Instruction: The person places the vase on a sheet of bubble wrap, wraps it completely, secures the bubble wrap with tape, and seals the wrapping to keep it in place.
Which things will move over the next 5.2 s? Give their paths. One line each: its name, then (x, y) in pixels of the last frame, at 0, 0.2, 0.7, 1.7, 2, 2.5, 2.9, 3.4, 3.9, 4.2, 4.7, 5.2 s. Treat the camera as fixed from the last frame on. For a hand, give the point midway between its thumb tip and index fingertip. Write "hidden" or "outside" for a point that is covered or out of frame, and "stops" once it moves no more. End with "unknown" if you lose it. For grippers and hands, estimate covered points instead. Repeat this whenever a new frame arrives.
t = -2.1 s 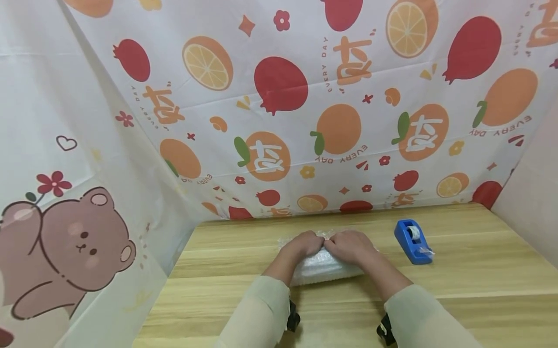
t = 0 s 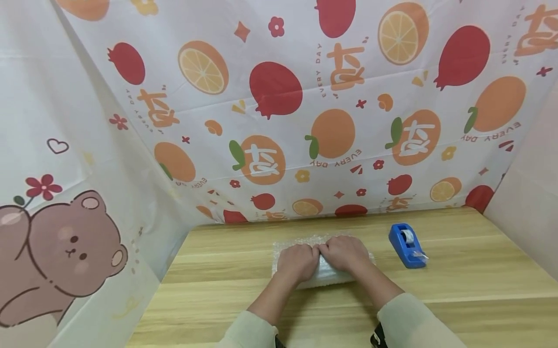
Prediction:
left hand: (297, 256) (298, 256) (297, 257) (298, 255) (298, 253) (298, 251) (298, 251) (298, 250) (298, 249) (298, 249) (299, 246) (306, 245)

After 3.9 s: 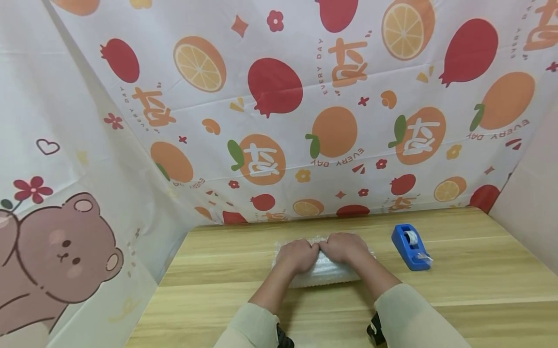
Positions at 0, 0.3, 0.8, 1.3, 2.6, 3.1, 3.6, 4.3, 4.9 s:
left hand: (299, 251) (299, 251) (300, 248) (307, 246) (313, 248) (307, 244) (297, 247) stops

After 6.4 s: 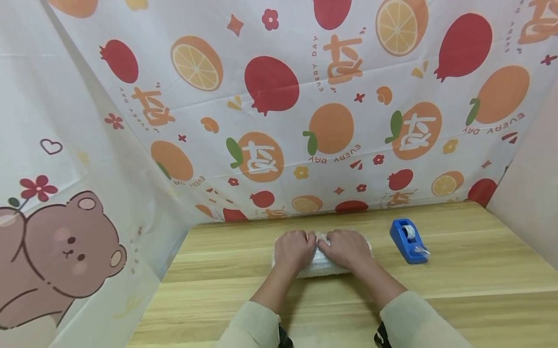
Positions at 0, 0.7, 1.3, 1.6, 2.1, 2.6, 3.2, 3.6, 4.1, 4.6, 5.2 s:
left hand: (293, 242) (296, 242) (297, 243) (295, 245) (303, 253) (306, 263) (304, 258) (305, 256) (305, 250) stops
right hand: (311, 246) (310, 243) (311, 244) (311, 244) (311, 243) (309, 242) (309, 241) (309, 238) (308, 236) (305, 227) (308, 238)

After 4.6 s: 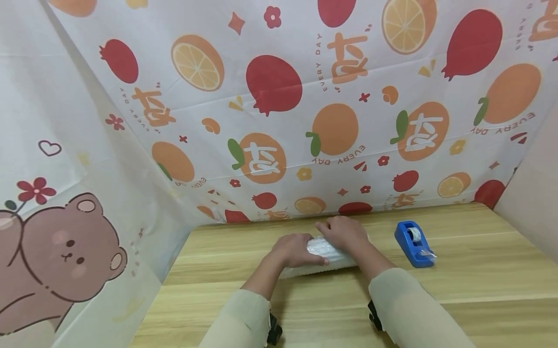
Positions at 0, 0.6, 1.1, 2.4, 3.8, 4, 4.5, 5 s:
left hand: (307, 251) (306, 253) (306, 247) (295, 234) (296, 247) (297, 247) (305, 261) (301, 260)
right hand: (307, 229) (311, 240) stops

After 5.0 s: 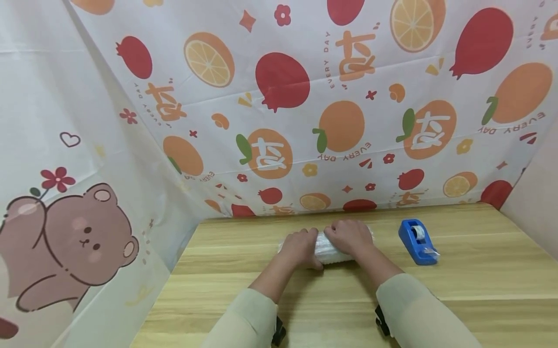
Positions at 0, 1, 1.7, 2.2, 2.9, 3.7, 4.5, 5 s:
right hand: (317, 232) (318, 236) (319, 238) (315, 236) (314, 232) (310, 235) (308, 242) (312, 248)

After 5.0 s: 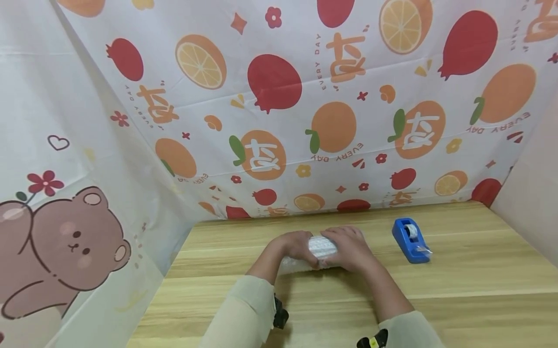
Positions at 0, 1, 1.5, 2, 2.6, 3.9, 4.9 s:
left hand: (302, 258) (306, 257) (310, 258) (309, 253) (308, 251) (306, 247) (306, 247)
right hand: (306, 248) (306, 249) (305, 246) (305, 241) (303, 238) (304, 227) (303, 226)

